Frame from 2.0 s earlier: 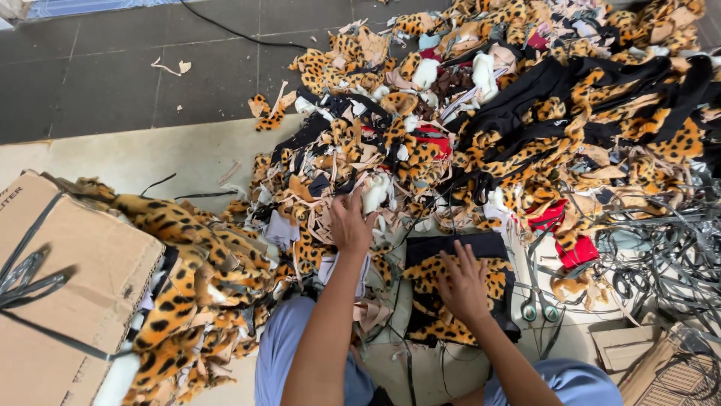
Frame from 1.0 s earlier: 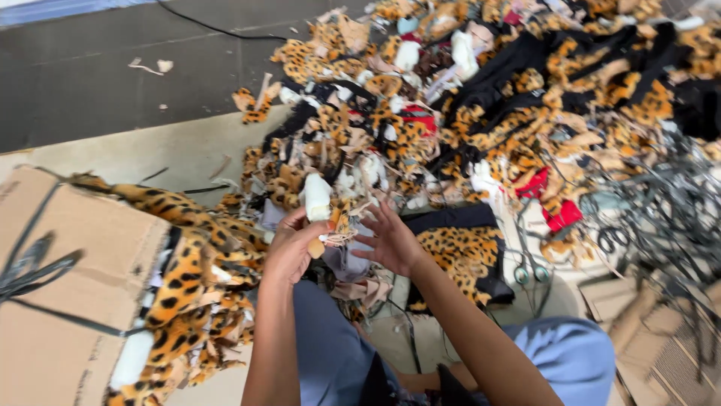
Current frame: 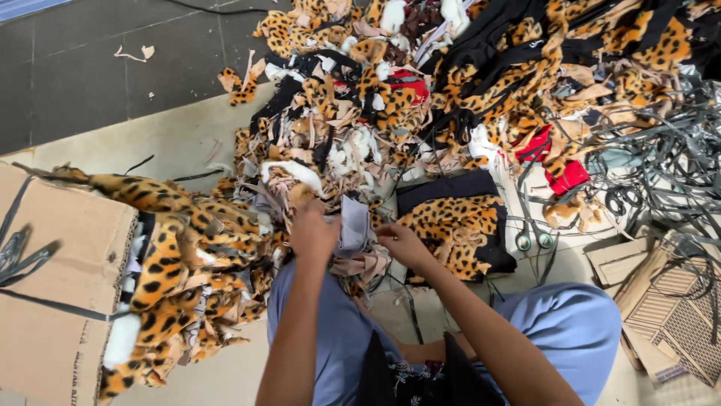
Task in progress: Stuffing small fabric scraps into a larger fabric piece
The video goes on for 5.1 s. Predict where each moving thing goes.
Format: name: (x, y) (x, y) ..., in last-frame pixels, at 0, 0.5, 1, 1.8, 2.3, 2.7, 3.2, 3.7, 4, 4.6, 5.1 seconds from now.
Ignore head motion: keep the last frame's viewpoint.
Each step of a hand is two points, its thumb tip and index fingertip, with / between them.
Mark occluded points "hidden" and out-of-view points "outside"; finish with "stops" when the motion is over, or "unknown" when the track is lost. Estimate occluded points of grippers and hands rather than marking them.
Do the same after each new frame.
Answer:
lavender fabric piece: (351, 226) (382, 242) (420, 236) (433, 247) (431, 248) (458, 257) (458, 257) (456, 258) (457, 259) (459, 257) (465, 256)
left hand: (341, 220)/(323, 212) (375, 232)/(372, 227) (408, 224)/(418, 215) (418, 245)/(407, 236) (409, 245)/(404, 242) (423, 253)/(415, 250) (424, 262)/(413, 255) (429, 252)/(422, 247) (441, 256)/(428, 245) (439, 247)/(438, 251) (442, 270)/(445, 268)
right hand: (376, 237)/(374, 229) (391, 236)/(380, 183) (440, 229)/(444, 224) (462, 217)/(461, 214) (482, 225)/(482, 227) (508, 245)/(511, 241) (504, 243)/(507, 237) (485, 252)/(486, 236) (478, 255)/(477, 238) (447, 250)/(444, 234) (500, 258)/(504, 252)

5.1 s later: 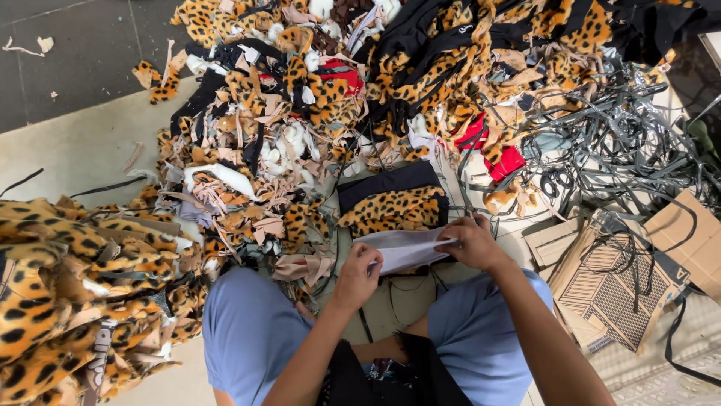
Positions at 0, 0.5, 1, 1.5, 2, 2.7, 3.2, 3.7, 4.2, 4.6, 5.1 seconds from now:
lavender fabric piece: (403, 249) (410, 261) (396, 230) (391, 228) (389, 231) (390, 234) (393, 235) (391, 229) (399, 233) (393, 236) (393, 236)
pale pink fabric piece: (303, 268) (303, 268) (303, 268) (303, 268) (303, 268) (303, 268) (303, 268) (303, 268) (303, 268) (303, 268) (283, 269)
small leopard-print scrap: (303, 222) (303, 222) (303, 222) (303, 222) (303, 222) (303, 222) (303, 222) (303, 222) (300, 221) (288, 215) (248, 219)
left hand: (379, 266)/(380, 264) (382, 275)/(386, 272) (358, 221)/(363, 213) (374, 227)/(374, 225) (373, 228)/(374, 230) (368, 220)/(365, 223) (378, 234)/(375, 228) (395, 273)/(394, 264) (301, 238)/(305, 234) (287, 230)/(286, 228) (241, 232)/(218, 217)
right hand: (436, 248)/(441, 242) (449, 249)/(446, 248) (429, 211)/(438, 214) (397, 226)/(399, 207) (397, 229)/(398, 216) (399, 234)/(403, 213) (397, 233)/(399, 218) (402, 245)/(403, 216) (353, 243)/(344, 230) (297, 228)/(298, 220) (297, 273)/(302, 256)

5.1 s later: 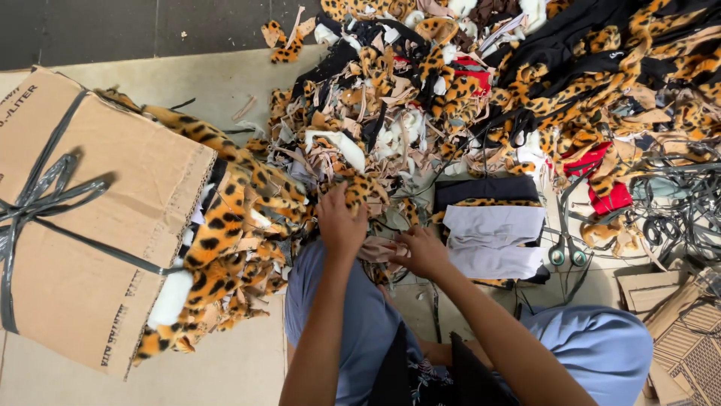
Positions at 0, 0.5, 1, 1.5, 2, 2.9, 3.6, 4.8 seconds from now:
pale pink fabric piece: (381, 249) (413, 242) (458, 228) (515, 193) (505, 194) (498, 194) (493, 196) (490, 202)
white fluffy clump: (400, 134) (400, 134) (400, 134) (400, 134) (400, 134) (400, 134) (400, 134) (364, 143)
left hand: (362, 203)/(343, 184) (417, 241)/(416, 242) (470, 205)/(473, 209) (496, 176)/(484, 170) (478, 176)/(474, 180) (478, 201)/(470, 184) (492, 219)/(497, 201) (356, 155)/(358, 152)
right hand: (392, 257)/(398, 241) (433, 221)/(423, 221) (463, 232)/(461, 221) (544, 195)/(539, 192) (533, 183)/(530, 183) (506, 208)/(516, 177) (496, 215)/(509, 188) (428, 151)/(427, 150)

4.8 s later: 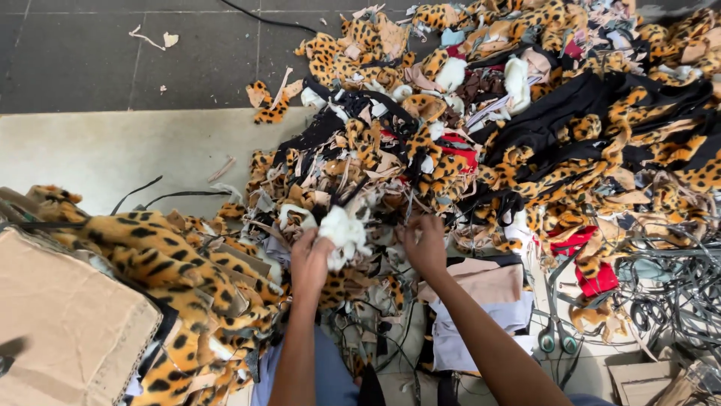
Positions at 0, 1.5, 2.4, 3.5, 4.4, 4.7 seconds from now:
white fluffy clump: (342, 235) outside hidden hidden hidden hidden
oblong leopard-print piece: hidden (390, 220) (381, 344) (509, 372) (506, 369) (504, 367)
left hand: (333, 246)/(335, 240) (384, 249)/(384, 242) (369, 287)/(366, 287) (471, 354)/(459, 342) (458, 352)/(448, 338) (455, 349)/(435, 329)
right hand: (410, 231)/(409, 231) (414, 217)/(404, 206) (403, 312)/(406, 265) (530, 349)/(531, 348) (526, 345)/(528, 343) (527, 345)/(538, 338)

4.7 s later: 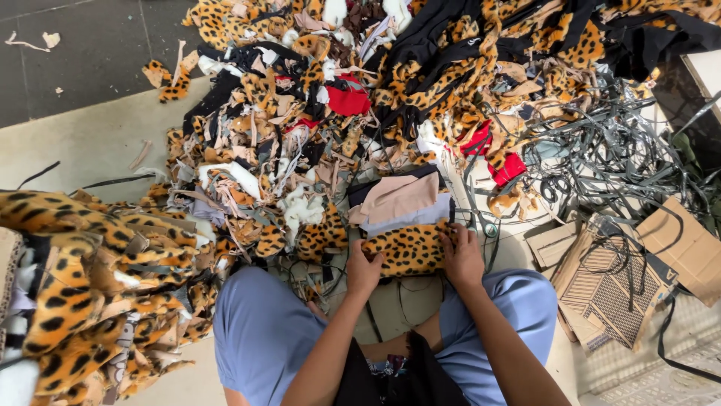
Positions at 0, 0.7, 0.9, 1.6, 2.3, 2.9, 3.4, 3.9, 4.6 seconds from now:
wide leopard-print piece: (323, 235) (330, 223) (332, 230) (313, 256) (323, 258) (325, 255) (359, 260) (411, 227) (414, 218)
ragged white fluffy scrap: (302, 210) (302, 210) (302, 210) (306, 217) (307, 220) (308, 224) (314, 235) stops
left hand: (381, 254)/(366, 244) (334, 233)/(329, 228) (319, 240)/(311, 231) (289, 232)/(290, 230) (300, 255)/(291, 243) (298, 246)/(299, 243) (356, 270)/(343, 252) (386, 224)/(386, 219) (405, 243)/(410, 234)
right hand: (443, 235)/(453, 227) (381, 245)/(383, 223) (346, 242)/(337, 222) (333, 255)/(327, 255) (348, 250)/(352, 234) (339, 244)/(338, 233) (376, 239)/(376, 232) (441, 221)/(440, 218) (412, 238)/(419, 213)

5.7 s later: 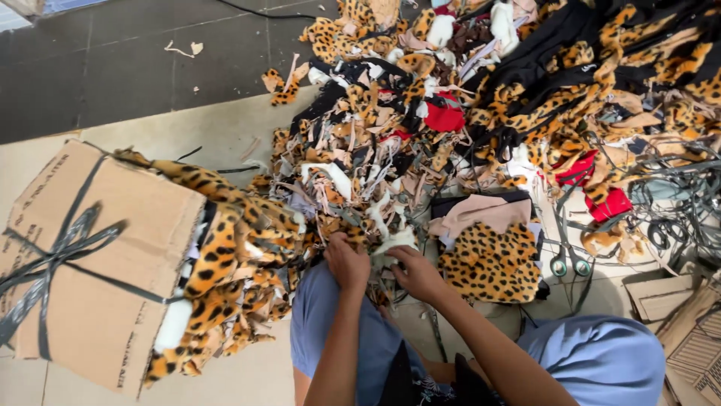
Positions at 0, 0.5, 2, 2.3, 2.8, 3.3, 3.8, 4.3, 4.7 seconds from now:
small leopard-print scrap: (351, 237) (357, 249) (479, 238) (491, 226) (486, 225) (488, 224) (488, 223) (495, 221) (485, 219)
left hand: (359, 247)/(345, 238) (359, 250)/(355, 238) (459, 241)/(452, 232) (470, 224)/(462, 218) (464, 204)/(456, 214) (460, 209)/(463, 207) (461, 212)/(459, 212) (469, 211)/(472, 202) (466, 247)/(473, 237)
right hand: (391, 266)/(383, 255) (369, 226)/(366, 234) (502, 245)/(502, 228) (512, 227)/(514, 209) (508, 215)/(509, 206) (470, 239)/(467, 219) (466, 248)/(466, 225) (467, 248)/(467, 227) (469, 249)/(477, 222)

